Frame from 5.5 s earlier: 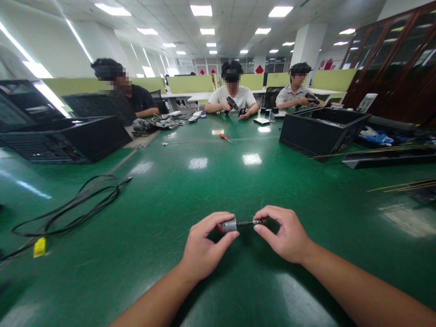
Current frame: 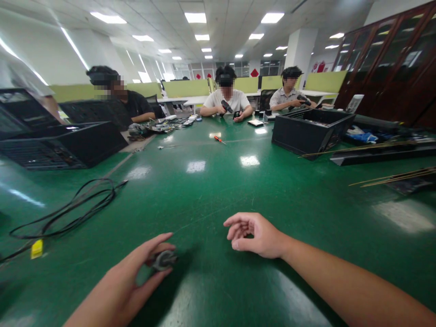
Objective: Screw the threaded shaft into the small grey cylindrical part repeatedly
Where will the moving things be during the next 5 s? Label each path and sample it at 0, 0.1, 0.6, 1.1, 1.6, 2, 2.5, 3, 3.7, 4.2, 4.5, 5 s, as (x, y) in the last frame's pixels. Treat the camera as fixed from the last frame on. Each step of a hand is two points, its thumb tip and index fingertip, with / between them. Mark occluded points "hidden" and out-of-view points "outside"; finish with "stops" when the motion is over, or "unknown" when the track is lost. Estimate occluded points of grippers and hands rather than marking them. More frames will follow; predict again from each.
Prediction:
small grey cylindrical part: (163, 260) (199, 241) (218, 237) stops
dark threaded shaft with coil: (171, 260) (216, 239) (236, 236) (238, 234) (239, 234) (239, 235) (239, 233) stops
left hand: (169, 265)/(173, 238) (200, 251)/(204, 236) (223, 246)/(227, 232) (227, 243)/(230, 231) (228, 243)/(231, 232) (229, 243)/(231, 233) (229, 242)/(231, 232) (229, 241)/(231, 232) (228, 242)/(229, 231) (228, 242)/(229, 231) (227, 242)/(229, 231) (226, 241)/(228, 227)
right hand: (232, 251)/(225, 229) (237, 245)/(229, 225) (239, 249)/(230, 233) (236, 244)/(231, 237) (237, 244)/(230, 234) (234, 242)/(231, 240) stops

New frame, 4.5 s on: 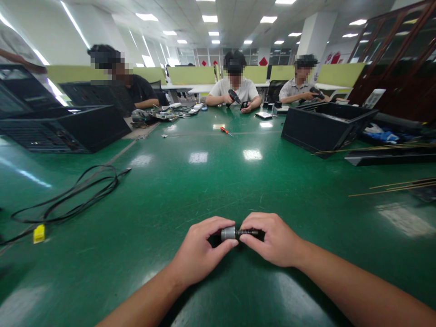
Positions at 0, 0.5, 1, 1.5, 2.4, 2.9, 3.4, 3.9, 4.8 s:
small grey cylindrical part: (228, 233) (228, 232) (228, 232) (228, 231) (227, 230) (226, 229) (225, 228) (223, 227) (221, 226)
dark threaded shaft with coil: (247, 233) (247, 231) (247, 230) (246, 229) (246, 229) (245, 227) (243, 226) stops
left hand: (235, 241)/(237, 229) (233, 240)/(236, 225) (234, 239)/(236, 225) (234, 238)/(236, 224) (232, 237)/(236, 223) (231, 236)/(233, 222) (231, 235)/(233, 220) (229, 234)/(230, 220) (227, 233)/(229, 219)
right hand: (242, 238)/(240, 239) (243, 238)/(241, 238) (242, 236)/(241, 237) (242, 236)/(242, 238) (242, 234)/(243, 236) (243, 233)/(244, 234) (245, 232)/(245, 233) (246, 229)/(246, 231) (248, 227)/(249, 229)

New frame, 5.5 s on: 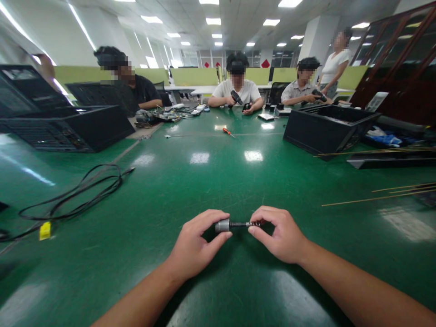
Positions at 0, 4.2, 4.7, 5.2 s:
right hand: (252, 229)/(253, 231) (257, 282)/(238, 269) (257, 283)/(238, 269) (259, 230)/(250, 224)

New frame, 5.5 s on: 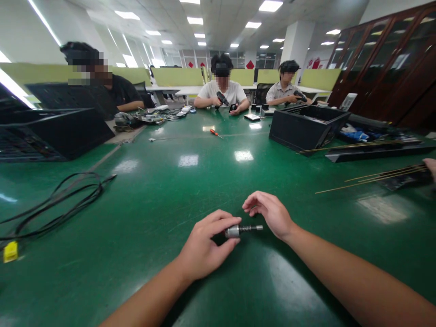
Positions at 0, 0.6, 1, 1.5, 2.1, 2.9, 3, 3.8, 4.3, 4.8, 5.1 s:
small grey cylindrical part: (232, 233) (228, 228) (224, 224) (223, 225) (225, 226) (225, 228) (224, 228) (224, 227) (222, 227) stops
dark threaded shaft with coil: (251, 228) (246, 224) (241, 220) (241, 223) (242, 224) (242, 225) (242, 225) (241, 225) stops
left hand: (237, 241)/(246, 227) (232, 234)/(233, 223) (227, 230)/(229, 218) (226, 231)/(228, 219) (228, 233)/(230, 221) (228, 234)/(229, 221) (228, 235)/(229, 222) (227, 235)/(229, 222) (226, 234)/(227, 221) stops
right hand: (255, 199)/(247, 206) (240, 240)/(233, 222) (241, 228)/(232, 212) (237, 235)/(232, 220) (235, 233)/(232, 227) (237, 232)/(233, 229) (237, 233)/(233, 230) (237, 232)/(234, 230) (238, 231)/(235, 228) stops

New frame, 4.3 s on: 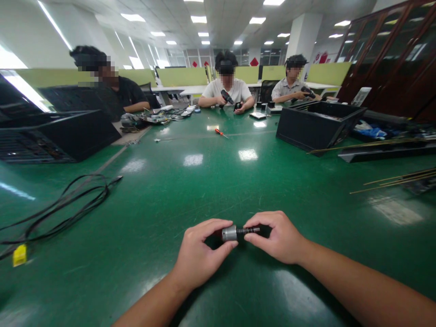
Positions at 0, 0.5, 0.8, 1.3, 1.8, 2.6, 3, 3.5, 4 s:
small grey cylindrical part: (230, 233) (229, 233) (228, 234) (226, 232) (224, 231) (223, 229) stops
left hand: (234, 241)/(235, 227) (233, 241)/(233, 227) (232, 241)/(233, 227) (230, 240)/(231, 226) (228, 238)/(230, 224) (226, 234)/(228, 221) stops
right hand: (247, 238)/(244, 235) (248, 236)/(245, 234) (248, 237)/(246, 234) (249, 235)/(246, 233) (249, 233)/(247, 231) (250, 230)/(249, 229) stops

